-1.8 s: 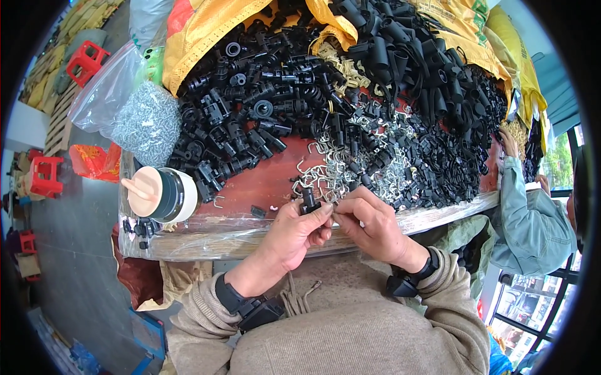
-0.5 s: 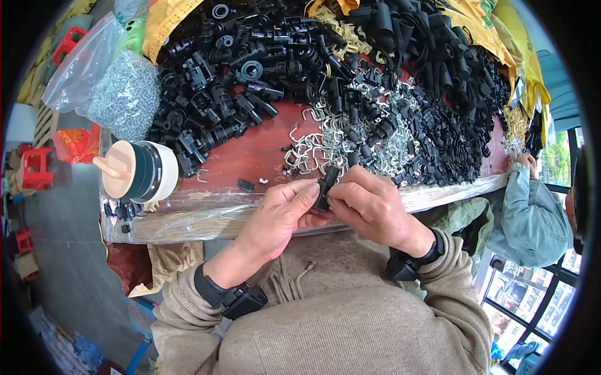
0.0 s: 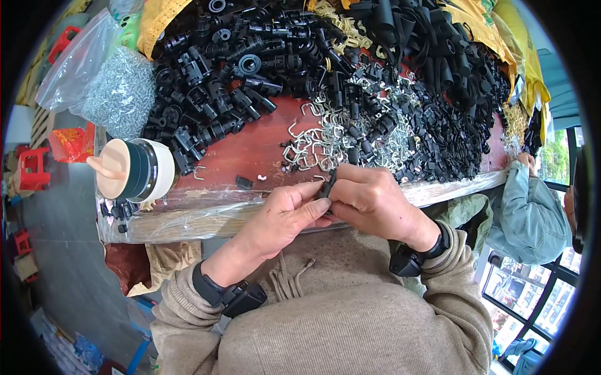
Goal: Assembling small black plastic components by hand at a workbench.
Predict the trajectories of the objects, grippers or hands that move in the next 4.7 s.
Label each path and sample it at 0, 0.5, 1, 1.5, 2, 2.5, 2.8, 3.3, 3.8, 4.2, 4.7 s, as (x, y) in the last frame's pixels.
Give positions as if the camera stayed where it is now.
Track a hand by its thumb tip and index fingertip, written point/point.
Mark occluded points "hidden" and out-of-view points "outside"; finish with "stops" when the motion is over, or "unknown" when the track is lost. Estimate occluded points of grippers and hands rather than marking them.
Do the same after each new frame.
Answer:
black plastic latch core: (328, 187) (317, 177) (308, 166) (309, 166) (314, 171) (319, 177) (323, 180) (328, 183) (322, 182) (321, 180) (320, 177)
bent metal wire hook: hidden hidden hidden (332, 176) (330, 179) (324, 183) (324, 193) hidden hidden hidden hidden
left hand: (328, 200)/(340, 189) (311, 187)/(321, 175) (300, 178)/(308, 164) (296, 181)/(310, 165) (298, 182)/(316, 169) (303, 186)/(319, 174) (310, 187)/(325, 176) (317, 195)/(328, 183) (313, 191)/(324, 181) (313, 189)/(324, 178) (313, 190)/(323, 175)
right hand: (338, 204)/(340, 200) (336, 146)/(339, 143) (340, 157)/(342, 162) (337, 186)/(336, 188) (339, 183)/(341, 185) (334, 185)/(341, 184) (331, 196)/(340, 188) (335, 205)/(342, 192) (381, 65)/(383, 57) (377, 93)/(381, 84) (387, 82)/(386, 90)

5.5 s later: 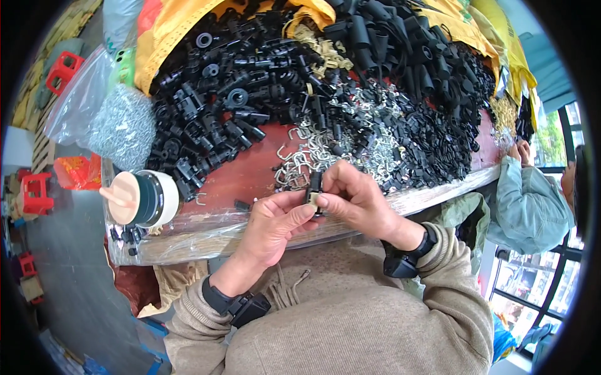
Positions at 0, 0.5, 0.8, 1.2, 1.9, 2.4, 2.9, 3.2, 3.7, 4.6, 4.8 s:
black plastic latch core: (315, 192) (311, 199) (311, 196) (320, 191) (330, 203) (319, 203) (318, 199) (318, 198) (318, 212) (315, 222) (315, 218)
beige plastic clip: (315, 200) (311, 207) (311, 205) (322, 203) (317, 206) (314, 209) (313, 205) (314, 205) (318, 210) (314, 218) (317, 214)
small black plastic button: hidden hidden (394, 152) (346, 199) hidden hidden hidden hidden hidden hidden hidden
black plastic tube housing: hidden hidden hidden hidden (439, 76) (430, 77) (454, 94) (496, 128) (355, 218) (343, 230) (346, 228)
left hand: (308, 206)/(316, 194) (303, 207)/(314, 199) (305, 207)/(314, 196) (315, 209)/(320, 191) (319, 215)/(332, 211) (309, 204)/(319, 205) (308, 201)/(314, 191) (308, 202)/(315, 192) (317, 212)/(322, 198) (324, 230)/(318, 197) (325, 233)/(313, 187)
right hand: (319, 199)/(326, 201) (398, 156)/(403, 150) (393, 158)/(397, 154) (353, 200)/(349, 195) (324, 228)/(326, 204) (426, 83)/(437, 74) (449, 108)/(454, 89) (507, 128)/(493, 106) (345, 230)/(338, 190) (333, 239)/(328, 206) (336, 247)/(329, 200)

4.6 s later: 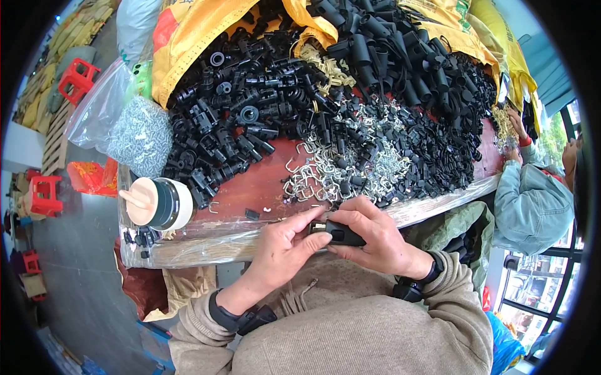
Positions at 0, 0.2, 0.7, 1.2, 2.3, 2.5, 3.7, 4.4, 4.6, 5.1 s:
black plastic latch core: (320, 230) (321, 226) (330, 227) (340, 229) hidden hidden hidden hidden hidden hidden
beige plastic clip: (319, 226) (323, 222) (331, 226) (340, 230) hidden hidden hidden hidden hidden hidden
black plastic tube housing: (345, 233) (347, 232) (365, 259) (365, 242) hidden hidden hidden hidden hidden hidden
black plastic latch core: hidden hidden hidden hidden hidden hidden (282, 195) (309, 201) (315, 210) (318, 218)
bent metal wire hook: hidden hidden hidden hidden hidden hidden hidden (320, 207) (315, 219) hidden
left hand: (329, 237)/(324, 207) (330, 240)/(319, 197) (348, 249)/(327, 201) (348, 249)/(342, 200) (285, 214)/(276, 180) (310, 224)/(307, 192) (272, 198)/(282, 185) (294, 207)/(308, 196) (299, 216)/(313, 205) (312, 229)/(322, 216)
right hand: (337, 246)/(332, 214) (340, 253)/(333, 208) (355, 294)/(327, 232) (359, 284)/(341, 203) (445, 244)/(449, 229) (391, 171)/(380, 155) (316, 184)/(317, 181) (326, 210)/(329, 205) (323, 220)/(326, 216) (324, 231)/(325, 227)

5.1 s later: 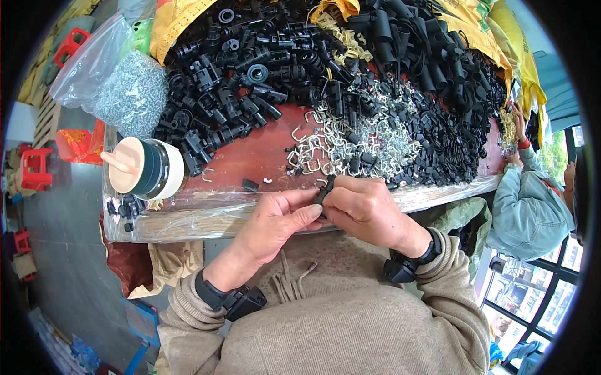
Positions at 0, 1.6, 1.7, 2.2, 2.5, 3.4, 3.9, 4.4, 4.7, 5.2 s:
black plastic latch core: (324, 195) (300, 173) (301, 173) (301, 175) (305, 178) (328, 190) (323, 183) (327, 191) (326, 195) (321, 183)
left hand: (317, 206)/(328, 193) (291, 185)/(311, 169) (291, 186)/(312, 169) (291, 185)/(311, 168) (296, 186)/(314, 169) (319, 199)/(331, 191) (310, 190)/(328, 186) (313, 194)/(330, 189) (313, 194)/(329, 189) (305, 189)/(323, 183)
right hand: (329, 210)/(331, 206) (320, 198)/(318, 186) (320, 198)/(318, 186) (321, 201)/(320, 190) (325, 199)/(327, 190) (332, 201)/(334, 199) (335, 203)/(329, 190) (340, 219)/(330, 199) (341, 222)/(326, 202) (354, 211)/(340, 168)

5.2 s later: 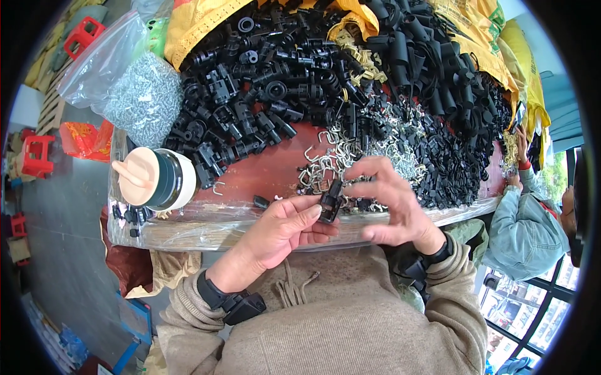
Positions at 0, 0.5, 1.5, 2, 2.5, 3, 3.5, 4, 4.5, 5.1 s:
black plastic latch core: (331, 202) (329, 204) (322, 204) (323, 202) (320, 200) (310, 193) (316, 187) (316, 180) (330, 179) (327, 180)
yellow woven sack: (202, 17) (202, 17) outside outside outside outside outside outside stops
bunch of beige plastic clips: hidden hidden hidden (373, 67) (379, 87) stops
beige plastic clip: hidden hidden hidden hidden hidden hidden hidden (392, 128) (409, 157) (429, 171)
left hand: (315, 207)/(332, 202) (314, 209)/(329, 204) (309, 207)/(326, 205) (307, 204)/(322, 201) (305, 202)/(321, 200) (298, 198)/(314, 195) (298, 193)/(313, 186) (300, 188)/(316, 178) (314, 188)/(329, 178) (313, 192)/(328, 180)
right hand: (361, 232)/(351, 191) (360, 66)/(357, 57) (345, 26)/(346, 15) (360, 48)/(349, 40) (304, 7)/(308, 7) (337, 36)/(332, 29) (379, 51)/(373, 30) (399, 128)/(399, 113) (415, 139)/(399, 139) (434, 154)/(427, 159)

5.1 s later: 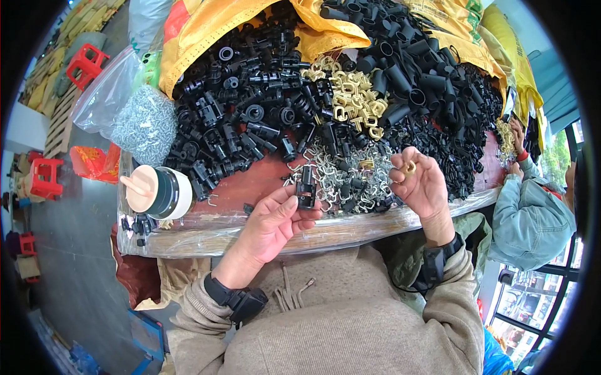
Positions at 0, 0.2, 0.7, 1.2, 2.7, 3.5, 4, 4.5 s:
black plastic latch core: (306, 187) (301, 189) (306, 191) (310, 194) (320, 206) (323, 209) stops
bent metal wire hook: hidden hidden hidden (336, 190) (328, 213) (319, 226) (319, 227) (323, 219)
right hand: (412, 151)/(406, 157) (380, 179)/(379, 185) (331, 201)/(331, 195) (345, 188)/(343, 193) (337, 207)/(338, 212) (334, 237)/(329, 228) (337, 239)/(329, 231) (332, 226)/(334, 220)

